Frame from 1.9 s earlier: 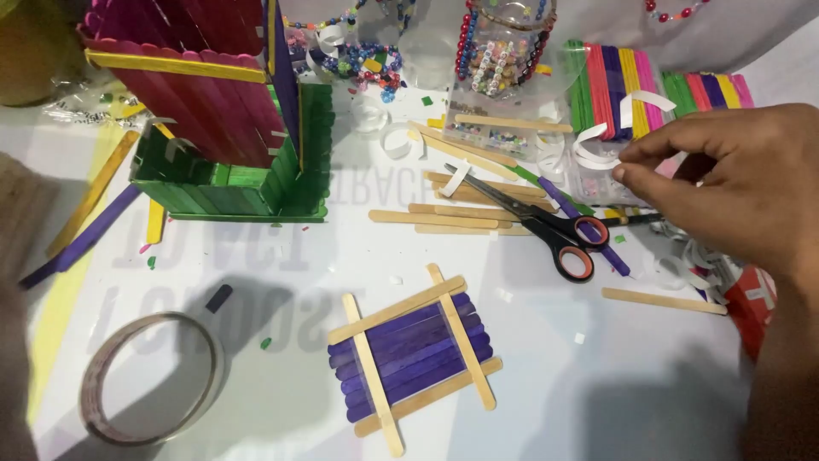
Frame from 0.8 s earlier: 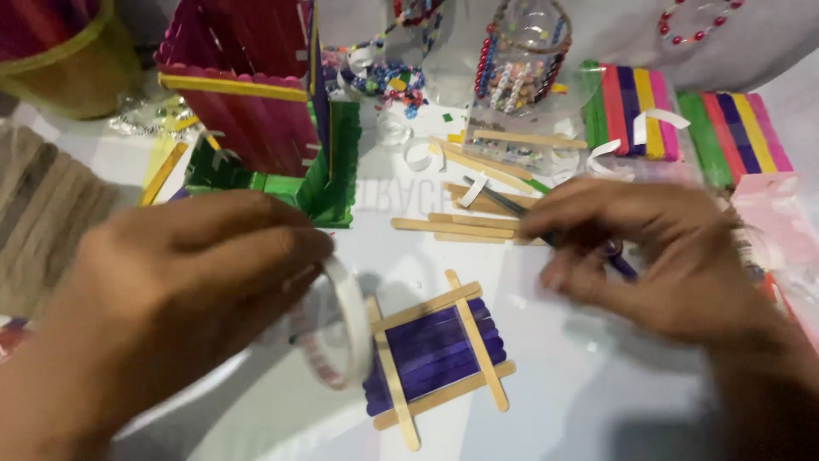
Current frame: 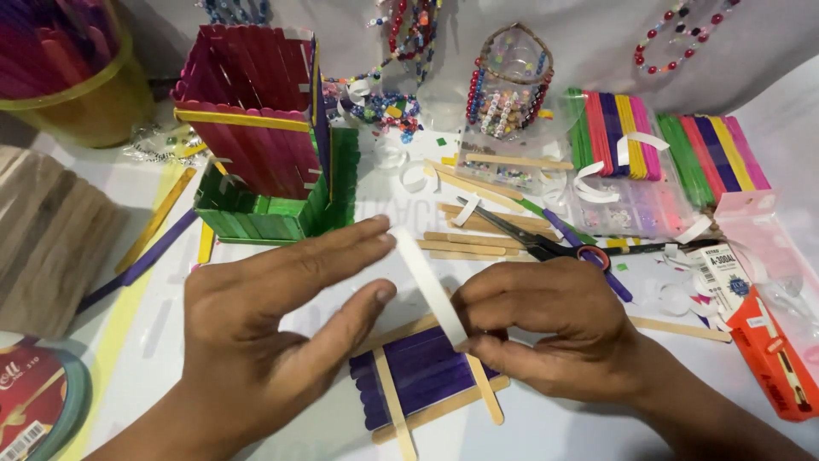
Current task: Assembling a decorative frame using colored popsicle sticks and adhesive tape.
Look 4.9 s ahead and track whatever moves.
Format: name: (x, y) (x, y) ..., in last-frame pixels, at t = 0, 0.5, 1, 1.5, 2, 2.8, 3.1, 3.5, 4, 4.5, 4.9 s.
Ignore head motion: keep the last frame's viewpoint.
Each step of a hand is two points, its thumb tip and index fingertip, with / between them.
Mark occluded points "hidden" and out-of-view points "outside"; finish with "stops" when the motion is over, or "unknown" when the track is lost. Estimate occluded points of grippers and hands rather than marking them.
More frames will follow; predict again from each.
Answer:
roll of white tape: (429, 289) (423, 304) (413, 338) (427, 342) (380, 342) (359, 291) (332, 283) (313, 286) (314, 292) (311, 299) (309, 302)
black and red scissors: (535, 243) (535, 243) (535, 243) (535, 243) (535, 243) (570, 236) (532, 272) (473, 297) (456, 304) (447, 312) (448, 316)
small piece of white tape: hidden hidden hidden hidden hidden (390, 260) (382, 254) (370, 246) (377, 249) (376, 253) (377, 257)
left hand: (387, 290)/(384, 245) (433, 351)/(421, 262) (449, 387)/(438, 296) (444, 395)/(459, 299) (417, 317)/(415, 315) (372, 264)/(379, 258) (366, 258)/(379, 263) (357, 254)/(372, 261) (362, 258)/(376, 277) (359, 261)/(363, 289) (358, 265)/(362, 293)
right hand: (454, 338)/(461, 333) (435, 360)/(439, 351) (487, 329)/(486, 285) (479, 338)/(495, 341) (513, 271)/(507, 270) (617, 273)/(600, 262) (587, 345)/(515, 298) (506, 402)/(480, 340) (489, 409)/(463, 316) (463, 404)/(451, 326) (460, 411)/(446, 321)

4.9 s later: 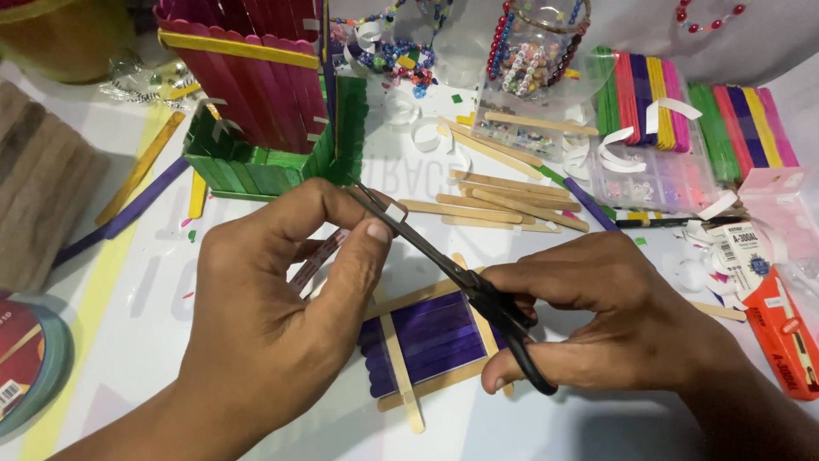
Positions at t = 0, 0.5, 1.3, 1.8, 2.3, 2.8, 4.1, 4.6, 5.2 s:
roll of white tape: (320, 260) (314, 259) (317, 258) (294, 262) (274, 265) (258, 268) stops
black and red scissors: (470, 284) (468, 286) (507, 245) (515, 238) (492, 277) (483, 282) (546, 221) (539, 211) (539, 211)
plain wooden popsicle stick: (417, 297) (417, 297) (417, 297) (417, 297) (417, 297) (417, 297) (417, 297) (417, 297) (458, 281)
small piece of white tape: (395, 214) (391, 224) (428, 147) (439, 212) (406, 268) (401, 280) (436, 276) (481, 313) (504, 293)
left hand: (374, 222)/(376, 254) (369, 228)/(385, 238) (350, 227)/(351, 219) (358, 302)/(330, 182) (392, 267)/(394, 282) (399, 277)/(393, 277) (422, 283)/(433, 279) (470, 320)/(477, 320) (445, 297)/(457, 285)
right hand: (476, 386)/(466, 290) (474, 382)/(471, 288) (499, 336)/(511, 254) (559, 258)/(556, 227) (549, 287)/(540, 250) (542, 293)/(528, 253) (582, 269)/(576, 263) (484, 311)/(492, 309) (508, 288)/(512, 297)

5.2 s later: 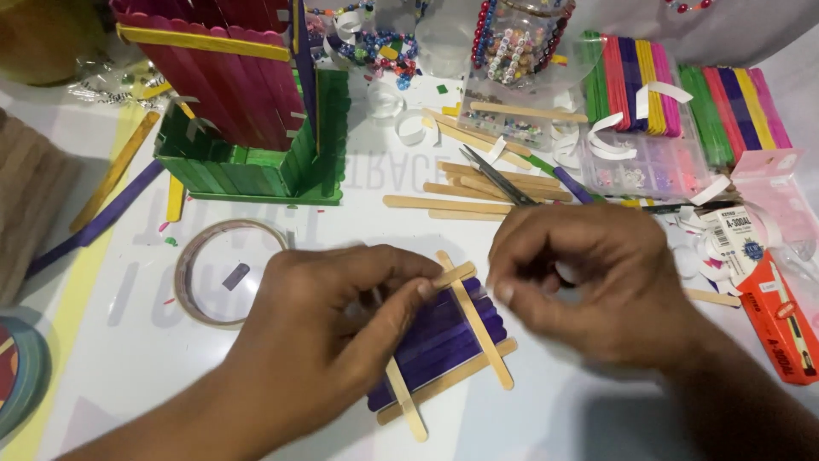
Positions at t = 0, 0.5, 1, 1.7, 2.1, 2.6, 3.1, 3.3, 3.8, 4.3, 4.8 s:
purple popsicle-stick frame: (431, 343) (429, 355) (430, 356) (421, 349) (422, 343) (411, 342) stops
plain wooden popsicle stick: (445, 278) (444, 301) (448, 302) (428, 304) (420, 290) (398, 279) (412, 288) (419, 292) (440, 305) (425, 281) (386, 231)
small piece of white tape: (490, 289) (481, 274) (469, 308) (466, 304) (467, 284) (457, 282) (479, 292) (469, 348) (479, 309) (487, 274) (499, 254)
left hand: (428, 296)/(441, 283) (427, 312)/(415, 312) (433, 304)/(412, 319) (396, 311)/(373, 321) (399, 318)/(388, 303) (367, 350)/(386, 232) (285, 220)/(265, 163) (462, 357)/(489, 323) (432, 326)/(456, 289) (436, 292)/(447, 257) (370, 237)/(383, 232)
right hand: (494, 284)/(498, 293) (483, 276)/(497, 287) (470, 305)/(483, 304) (468, 301)/(483, 309) (471, 279)/(484, 289) (462, 280)/(472, 282) (494, 291)/(493, 289) (472, 347)/(497, 355) (515, 296)/(520, 271) (507, 277)/(497, 276) (505, 261)/(497, 256)

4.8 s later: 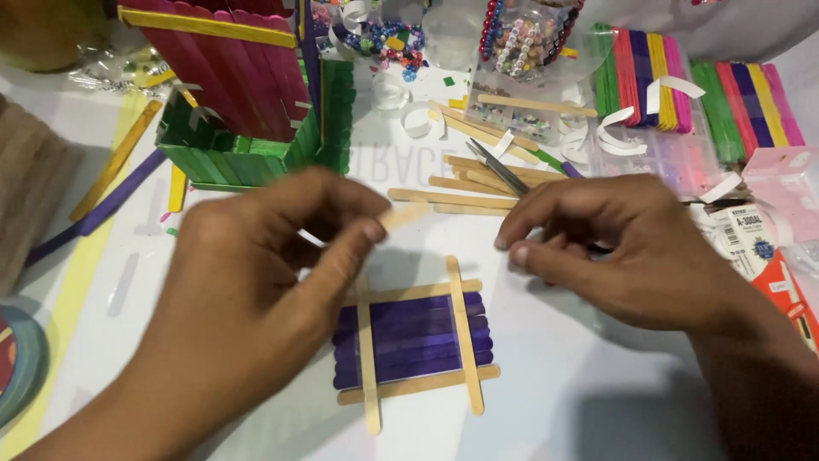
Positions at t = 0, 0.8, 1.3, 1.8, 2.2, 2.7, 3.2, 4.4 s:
plain wooden popsicle stick: (389, 223) (434, 347) (318, 267) stops
small piece of white tape: (504, 248) (465, 307) (455, 295) (453, 297) (451, 299) (454, 295) (457, 284) (446, 296)
left hand: (372, 229)/(385, 224) (413, 326)/(412, 322) (414, 333)/(415, 324) (420, 329)/(414, 323) (419, 333)/(418, 321) (417, 328)/(415, 320) (422, 328)/(412, 321) (414, 330)/(411, 323)
right hand: (510, 256)/(502, 250) (475, 304)/(493, 315) (465, 292)/(477, 301) (470, 291)/(489, 303) (466, 297)/(484, 302) (462, 289)/(470, 300) (457, 280)/(466, 291) (460, 297)/(484, 299)

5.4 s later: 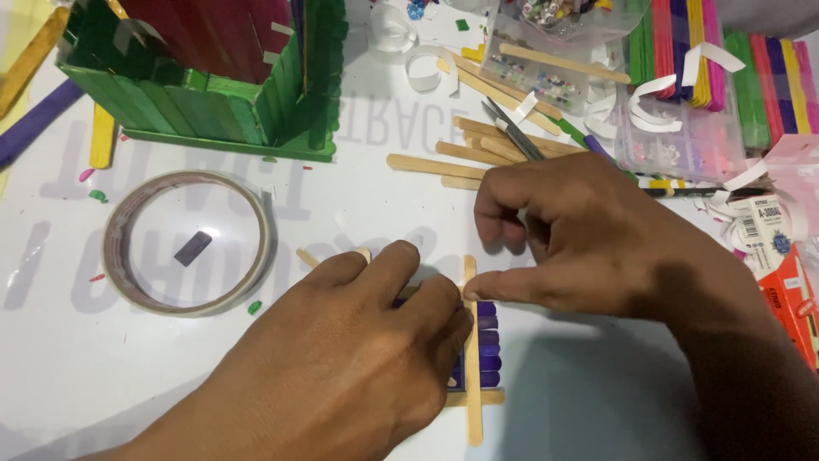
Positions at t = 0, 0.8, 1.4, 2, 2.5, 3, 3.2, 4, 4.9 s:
left hand: (436, 340)/(437, 315) (431, 336)/(431, 328) (433, 342)/(434, 331) (434, 342)/(438, 328) (432, 342)/(432, 332) (445, 338)/(434, 328) (457, 334)/(436, 326) (436, 343)/(421, 339) (441, 348)/(423, 348)
right hand: (480, 295)/(500, 258) (472, 295)/(498, 284) (479, 293)/(501, 294) (515, 292)/(507, 307) (479, 301)/(505, 312) (515, 294)/(516, 316) (507, 291)/(504, 312) (520, 292)/(513, 319) (529, 300)/(512, 322)

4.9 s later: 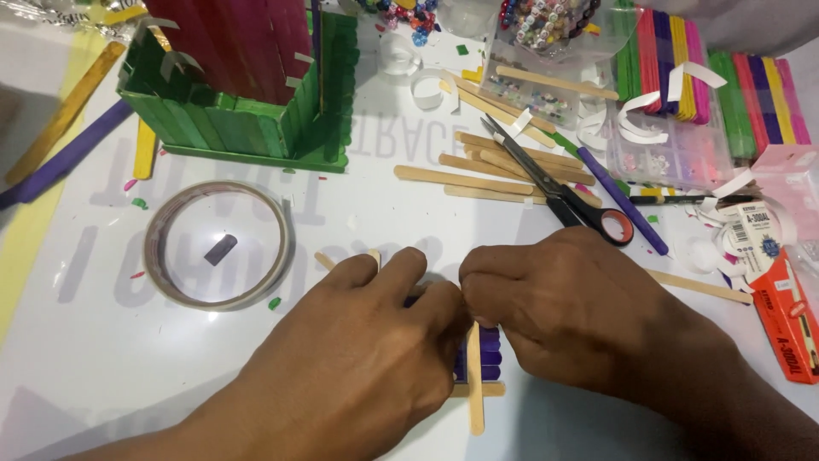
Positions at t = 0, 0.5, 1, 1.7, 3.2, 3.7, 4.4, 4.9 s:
right hand: (523, 297)/(507, 317) (496, 297)/(470, 284) (492, 293)/(500, 302) (486, 298)/(470, 292) (485, 287)/(493, 297) (493, 289)/(501, 292) (472, 272)/(456, 272) (460, 280)/(472, 287)

